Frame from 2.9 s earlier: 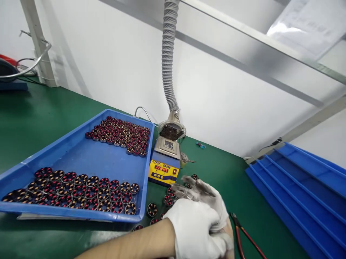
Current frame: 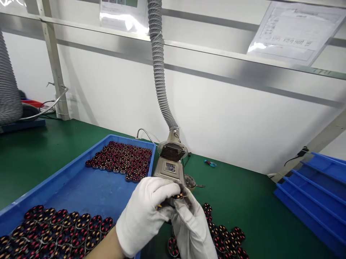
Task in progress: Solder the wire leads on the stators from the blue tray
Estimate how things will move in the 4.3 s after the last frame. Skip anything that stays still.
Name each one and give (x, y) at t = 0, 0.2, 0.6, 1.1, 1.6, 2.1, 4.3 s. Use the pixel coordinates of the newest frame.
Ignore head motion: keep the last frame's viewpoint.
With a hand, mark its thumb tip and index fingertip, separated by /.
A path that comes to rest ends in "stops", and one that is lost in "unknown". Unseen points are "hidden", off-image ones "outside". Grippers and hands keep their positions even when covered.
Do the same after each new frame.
copper-wound stator with wire leads: (177, 198) (175, 196) (171, 197) (162, 201) (162, 200) (166, 199) (177, 191)
left hand: (177, 201)/(181, 190) (166, 198)/(178, 195) (166, 201)/(173, 183) (156, 186)/(162, 188) (151, 187)/(159, 181) (153, 193)/(161, 178) (152, 182)/(162, 181)
right hand: (178, 196)/(179, 182) (174, 198)/(177, 183) (181, 197)/(174, 190) (172, 199)/(167, 189) (169, 198)/(166, 187) (175, 195)/(166, 190) (174, 189)/(184, 184)

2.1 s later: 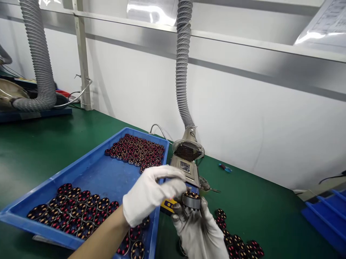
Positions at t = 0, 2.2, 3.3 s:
copper-wound stator with wire leads: (191, 200) (197, 193) (190, 207)
left hand: (181, 192)/(188, 178) (177, 181)/(188, 181) (190, 193)/(192, 176)
right hand: (202, 198)/(190, 190) (195, 190)/(205, 187) (183, 208)/(197, 212)

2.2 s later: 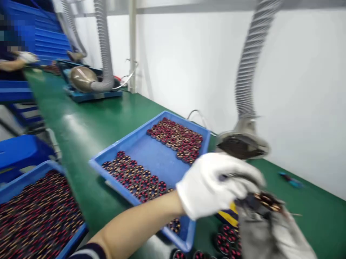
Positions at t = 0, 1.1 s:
copper-wound stator with wire leads: (265, 204) (271, 225)
left hand: (249, 183)/(272, 189) (276, 207)/(282, 185)
right hand: (263, 200)/(281, 201) (248, 217)/(286, 238)

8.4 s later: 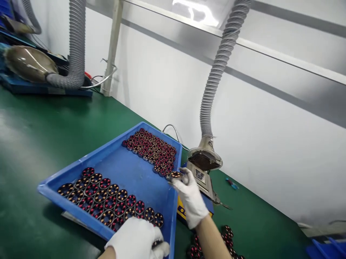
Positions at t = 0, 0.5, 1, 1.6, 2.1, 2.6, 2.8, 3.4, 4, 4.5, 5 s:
copper-wound stator with wire leads: (175, 177) (154, 164) (156, 160) hidden hidden hidden hidden hidden hidden hidden hidden
red-wound stator with wire leads: hidden hidden hidden hidden hidden hidden hidden outside outside (272, 238) (253, 235)
right hand: (172, 177)/(176, 169) (151, 167)/(151, 165) (155, 161)/(158, 153) (130, 179)/(132, 173) (131, 177)/(132, 171) (130, 179)/(132, 176) (139, 173)/(137, 174) outside outside/(216, 258) (282, 243)/(277, 222) (313, 253)/(290, 236)

